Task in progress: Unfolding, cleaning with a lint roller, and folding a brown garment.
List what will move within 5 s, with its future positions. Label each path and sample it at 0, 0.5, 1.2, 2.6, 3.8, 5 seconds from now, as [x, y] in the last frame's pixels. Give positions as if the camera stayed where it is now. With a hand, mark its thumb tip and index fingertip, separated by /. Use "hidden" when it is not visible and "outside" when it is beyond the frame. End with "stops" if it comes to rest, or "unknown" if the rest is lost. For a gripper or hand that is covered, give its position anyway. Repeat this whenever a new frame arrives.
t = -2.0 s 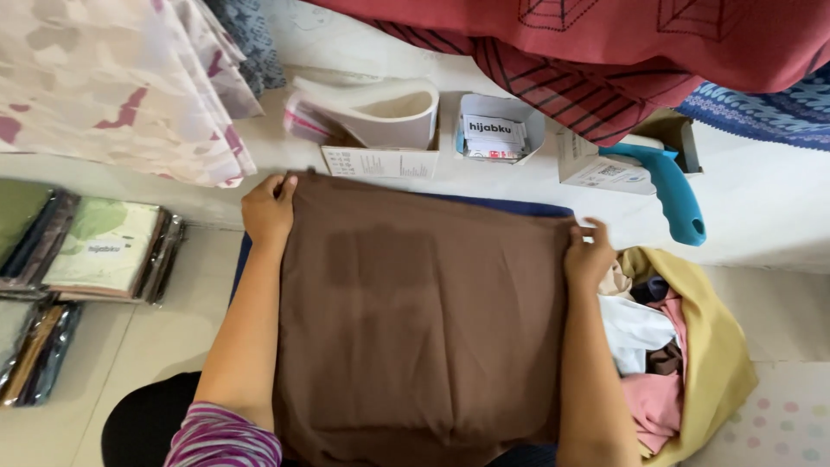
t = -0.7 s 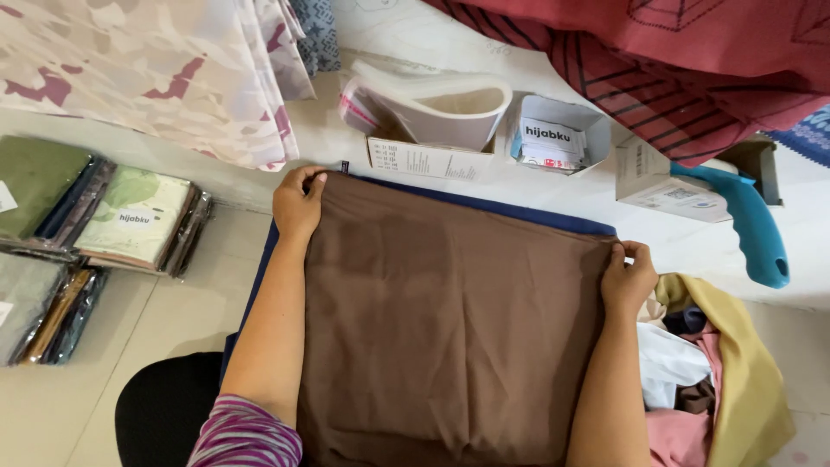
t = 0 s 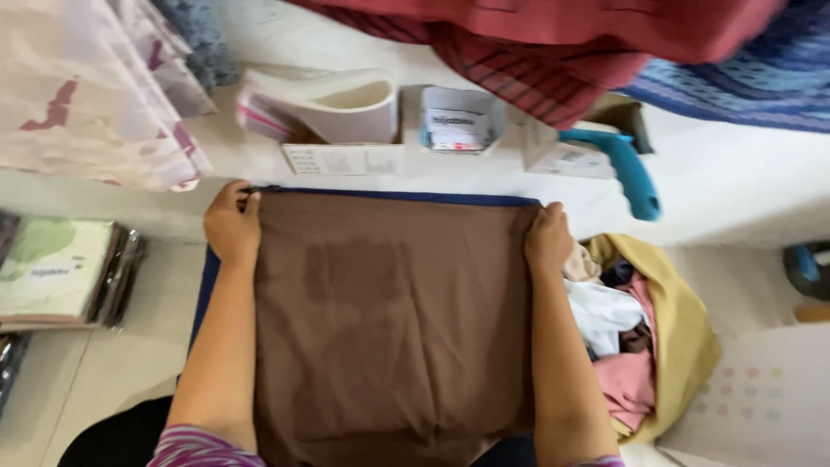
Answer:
left hand: [256, 195]/[246, 185] [250, 210]/[197, 183] [260, 431]/[240, 446] [224, 433]/[219, 437] [215, 441]/[207, 426] [195, 445]/[198, 421]
right hand: [543, 210]/[548, 214] [538, 212]/[551, 209] [541, 357]/[552, 367] [555, 384]/[559, 378] [557, 399]/[566, 390] [560, 412]/[569, 379]

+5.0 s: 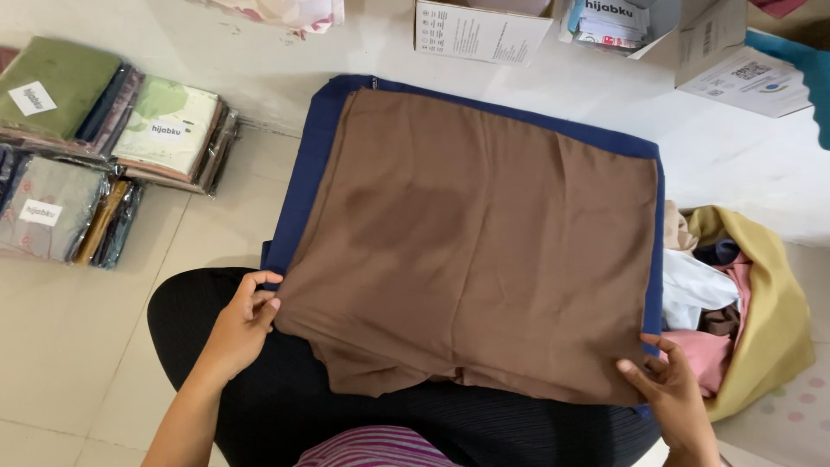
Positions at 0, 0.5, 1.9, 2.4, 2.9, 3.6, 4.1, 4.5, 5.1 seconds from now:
blue-handled lint roller: [807, 58] [807, 58] [807, 58] [807, 58] [807, 58] [807, 58] [807, 58] [807, 58] outside
left hand: [278, 302]/[282, 283] [286, 278]/[287, 264] [351, 102]/[340, 104] [339, 87]/[335, 86] [349, 89]/[342, 76] [396, 131]/[387, 104] [415, 196]/[410, 154] [376, 204]/[370, 162] [365, 202]/[352, 157]
right hand: [623, 367]/[641, 338] [652, 331]/[676, 322] [644, 172]/[655, 172] [670, 162]/[675, 164] [650, 159]/[660, 161] [552, 171]/[565, 140] [496, 253]/[506, 208] [687, 266]/[682, 245] outside

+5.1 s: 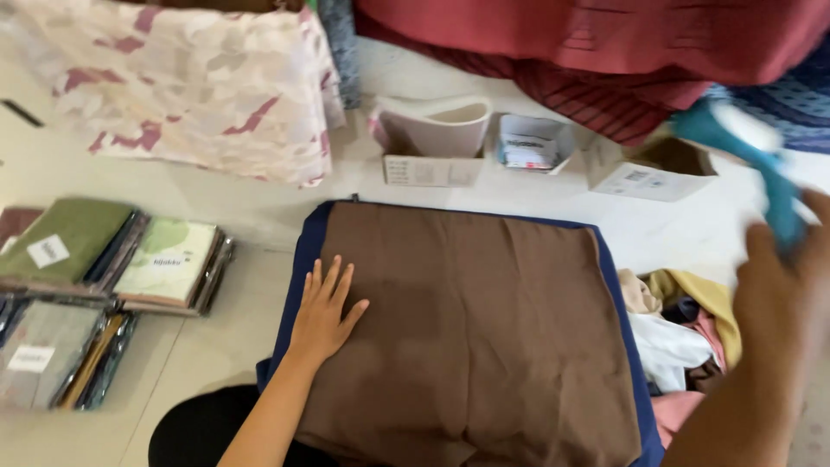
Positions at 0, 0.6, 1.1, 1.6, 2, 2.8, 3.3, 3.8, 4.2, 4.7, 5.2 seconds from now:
blue-handled lint roller: [760, 158] [394, 297] [459, 291] [525, 284] [446, 266] [450, 247] [569, 246] [649, 305] [605, 315] [602, 296] [635, 376]
left hand: [365, 304]/[350, 265] [338, 292]/[335, 272] [341, 287]/[336, 267] [358, 272]/[346, 248] [374, 257]/[364, 232] [372, 253]/[364, 232] [372, 256]/[366, 231] [371, 255]/[366, 231] [373, 253]/[368, 229] [370, 256]/[364, 230] [372, 260]/[371, 235]
right hand: [743, 232]/[761, 219] [404, 287]/[433, 295] unknown

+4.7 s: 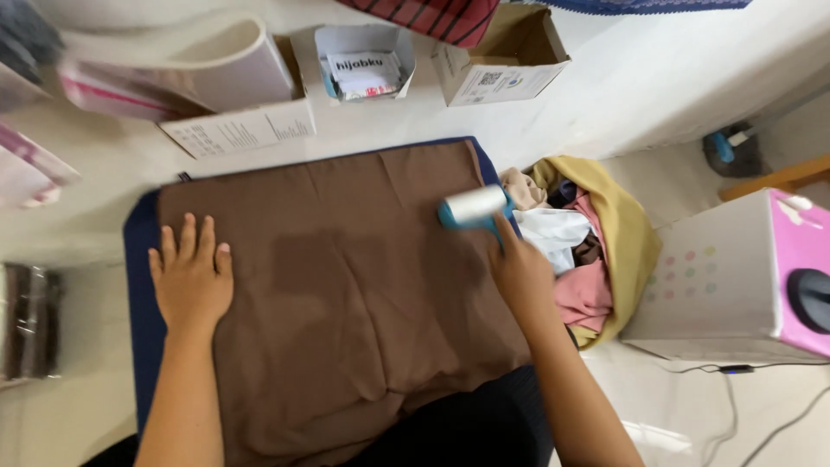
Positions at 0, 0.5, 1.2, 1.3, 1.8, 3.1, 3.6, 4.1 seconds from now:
brown garment: [357, 292] [357, 292] [357, 292] [357, 292] [357, 292] [357, 292] [367, 277] [363, 274]
blue-handled lint roller: [488, 217] [529, 288] [344, 301] [431, 271] [545, 210] hidden hidden hidden
left hand: [224, 248]/[206, 218] [218, 260]/[204, 231] [220, 322]/[210, 287] [222, 322]/[212, 287] [226, 322]/[213, 285] [188, 387]/[179, 384] [200, 438]/[188, 452] [203, 459]/[186, 434]
right hand: [496, 247]/[497, 214] [550, 311]/[533, 282] [367, 305]/[343, 297] [455, 279]/[434, 267] [581, 230]/[566, 201] [547, 279]/[558, 297] [540, 317]/[549, 323] [548, 334]/[543, 306]

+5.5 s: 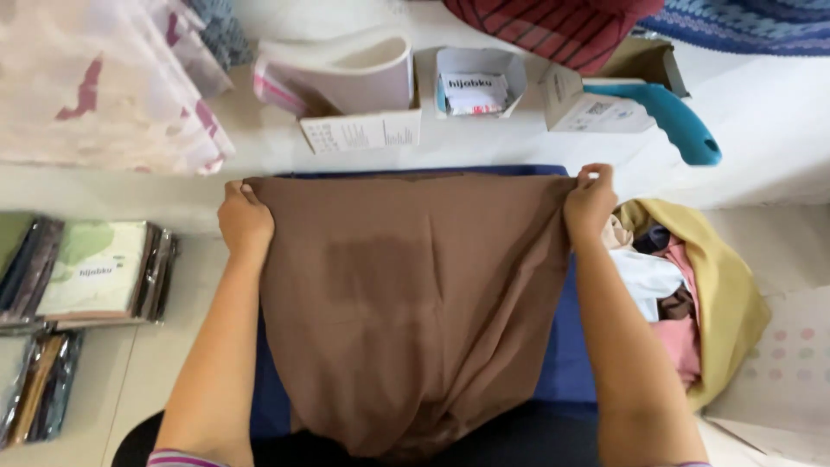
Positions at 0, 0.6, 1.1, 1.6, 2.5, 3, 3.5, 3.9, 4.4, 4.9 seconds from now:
brown garment: [415, 305] [409, 290] [403, 295] [422, 283] [418, 293] [436, 289] [437, 286] [434, 281] [424, 291] [415, 304]
left hand: [242, 187]/[248, 192] [264, 184]/[259, 187] [229, 218]/[219, 224] [287, 346]/[274, 358] [286, 354]/[273, 345] [322, 346]/[314, 331] [301, 362]/[293, 360] [289, 350]/[286, 349] [234, 379]/[230, 361] [328, 339]/[324, 296]
right hand: [588, 173]/[588, 173] [564, 177]/[563, 177] [588, 212]/[596, 222] [539, 307]/[545, 308] [597, 325]/[614, 305] [515, 299]/[523, 277] [484, 285]/[488, 273] [482, 286]/[485, 274] [490, 290]/[492, 270] [549, 303]/[556, 267]

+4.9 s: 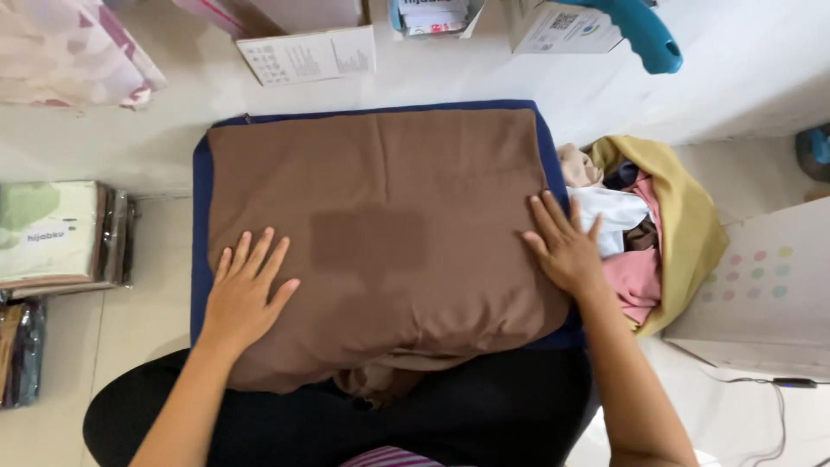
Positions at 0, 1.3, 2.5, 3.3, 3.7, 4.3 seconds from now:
blue-handled lint roller: [625, 10] outside [485, 193] [388, 148] [565, 158] [319, 274]
left hand: [298, 281]/[290, 239] [266, 193]/[257, 169] [257, 197]/[252, 167] [257, 195]/[253, 164] [259, 194]/[253, 163] [256, 258]/[250, 224]
right hand: [518, 234]/[525, 198] outside [506, 207]/[500, 190] [397, 155]/[389, 141] [578, 169]/[576, 152] [332, 277]/[319, 269]

